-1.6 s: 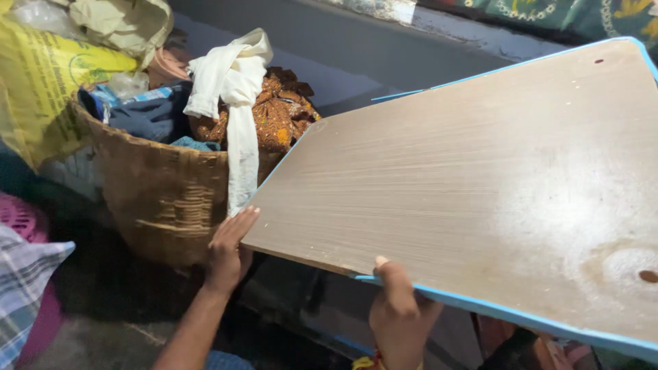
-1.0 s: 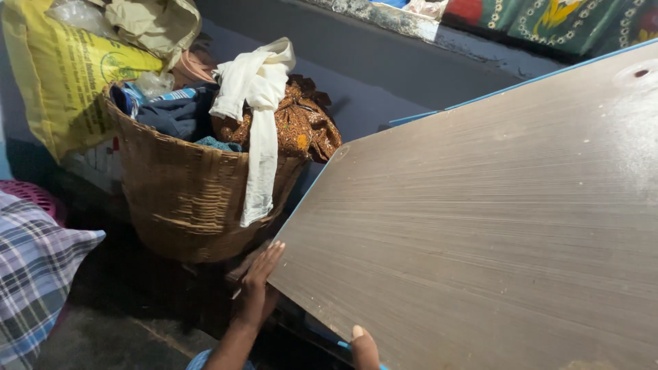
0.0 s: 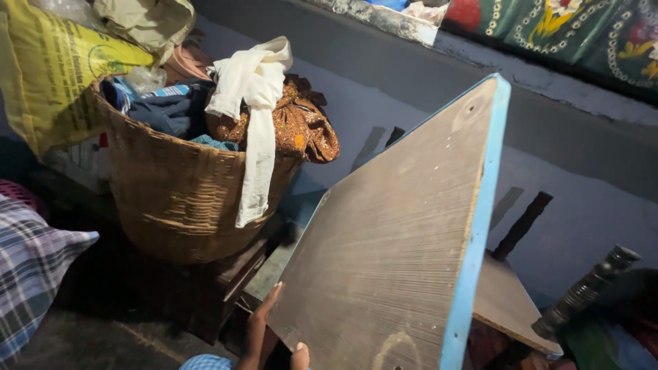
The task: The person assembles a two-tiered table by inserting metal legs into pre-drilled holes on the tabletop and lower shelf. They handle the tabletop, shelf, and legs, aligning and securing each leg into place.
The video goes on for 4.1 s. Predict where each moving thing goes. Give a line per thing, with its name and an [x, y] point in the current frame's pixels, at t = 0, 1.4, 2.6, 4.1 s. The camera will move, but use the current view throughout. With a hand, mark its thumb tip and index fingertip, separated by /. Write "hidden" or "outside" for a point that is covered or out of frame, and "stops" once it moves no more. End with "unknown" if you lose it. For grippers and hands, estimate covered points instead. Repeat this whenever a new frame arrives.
wooden board with blue edging: [386, 247] [327, 213] [316, 192] [325, 194]
left hand: [282, 305]/[280, 285] [274, 314]/[276, 293] [292, 283]/[280, 286] [311, 208]/[299, 212]
right hand: [292, 319]/[301, 303] [308, 231]/[327, 208] [296, 200]/[326, 181] [338, 369]/[328, 353]

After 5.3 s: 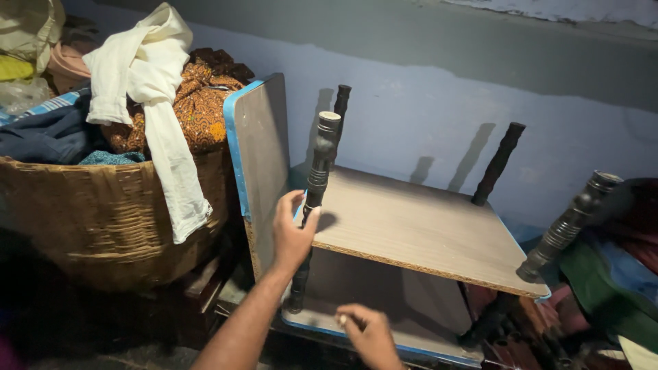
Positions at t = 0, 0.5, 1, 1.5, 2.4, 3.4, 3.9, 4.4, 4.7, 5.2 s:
left hand: [315, 209]/[298, 191] [329, 180]/[315, 178] [325, 180]/[317, 176] stops
right hand: [341, 318]/[339, 311] [342, 172]/[354, 158] [300, 134]/[311, 139] [304, 132]/[317, 126] [314, 130]/[320, 118] [313, 129]/[322, 115] [321, 127]/[323, 108] [316, 125]/[326, 105] [314, 131]/[324, 107] [311, 132]/[325, 112]

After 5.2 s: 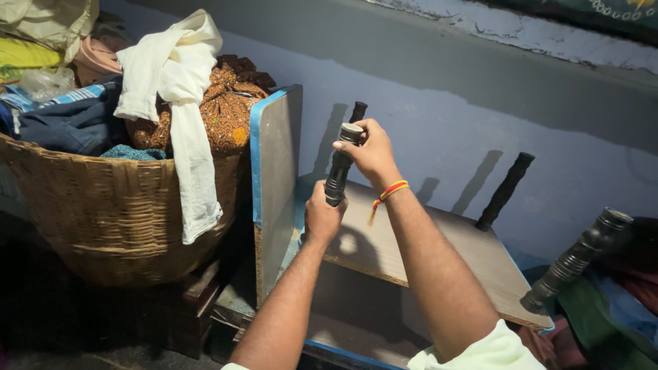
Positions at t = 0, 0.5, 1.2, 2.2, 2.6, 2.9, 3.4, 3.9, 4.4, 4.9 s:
black threaded leg segment: [343, 159] [349, 160] [345, 159] [361, 148] [400, 272] [496, 347] outside outside outside outside
right hand: [337, 145]/[352, 127] [341, 141]/[348, 130] [337, 146]/[347, 134] [380, 132]/[377, 128] [412, 265]/[420, 235] [509, 349]/[528, 331] outside outside outside outside

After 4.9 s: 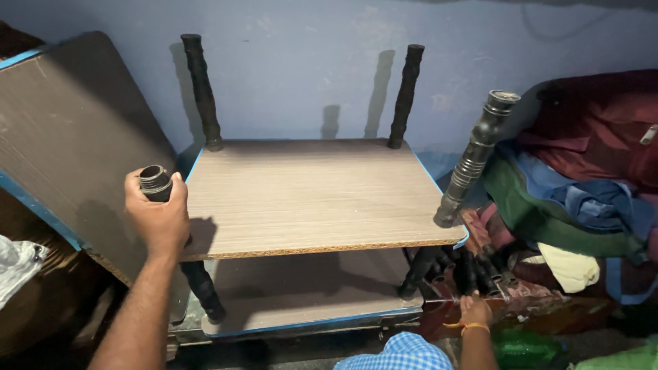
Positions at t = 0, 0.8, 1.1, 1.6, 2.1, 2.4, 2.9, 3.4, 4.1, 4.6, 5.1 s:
left hand: [178, 174]/[159, 174] [201, 189]/[153, 178] [393, 235]/[384, 203] [462, 209]/[444, 194] stops
right hand: [477, 282]/[469, 280] [496, 223]/[505, 212] [477, 126]/[494, 126] [465, 113]/[471, 124] [460, 132]/[468, 128] [465, 121]/[480, 115] [478, 110]/[483, 99] [480, 108]/[480, 97] [473, 110]/[498, 94] [472, 109]/[496, 96] [477, 111]/[479, 98]

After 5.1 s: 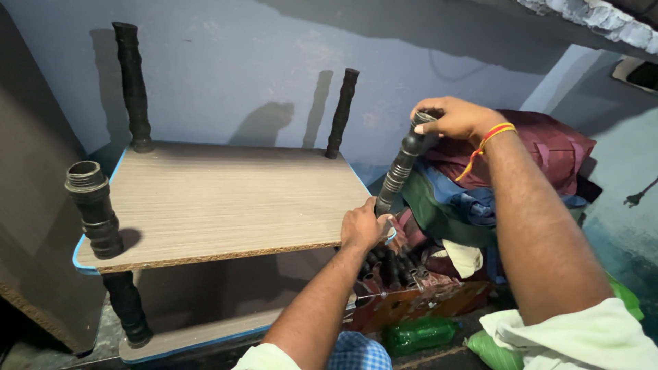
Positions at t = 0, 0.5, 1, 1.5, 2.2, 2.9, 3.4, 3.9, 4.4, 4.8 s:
black threaded leg segment: [410, 150] [408, 148] [412, 146] [412, 145] [441, 142] [413, 267] [403, 265] [408, 265] hidden hidden
right hand: [410, 131]/[411, 120] [416, 128]/[424, 116] [411, 124]/[424, 117] [414, 123]/[418, 113] [472, 131]/[474, 124] [420, 278]/[427, 276] [405, 268]/[414, 268] [411, 269]/[417, 266] [412, 235]/[412, 233] [375, 194]/[378, 198]

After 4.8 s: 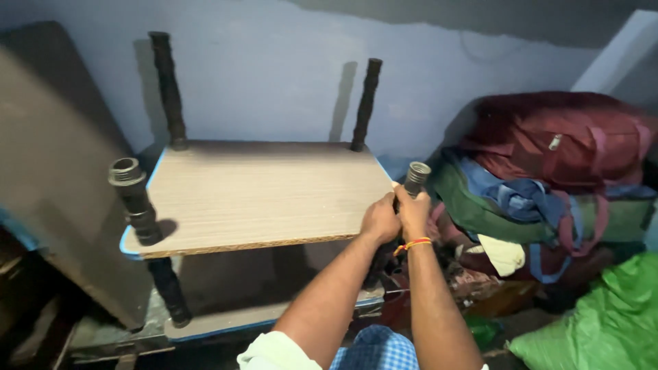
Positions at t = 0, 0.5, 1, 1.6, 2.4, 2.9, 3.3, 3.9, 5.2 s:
long black table leg: [366, 105] [366, 105] [366, 105] [363, 106] [376, 89] [328, 142] [306, 163] [287, 187] [273, 183]
left hand: [403, 211]/[396, 199] [308, 226]/[308, 213] [282, 213]/[259, 198] [280, 210]/[257, 193] [281, 212]/[257, 195] [283, 210]/[256, 192] [270, 200]/[256, 182] [232, 182]/[217, 178] [211, 172]/[216, 169]
right hand: [396, 183]/[400, 187] [397, 187]/[403, 189] [404, 182]/[424, 186] [353, 129]/[376, 128] [359, 105]/[367, 107] [316, 144]/[314, 147] [295, 172]/[296, 170] [338, 176]/[334, 174] [317, 186]/[324, 186]

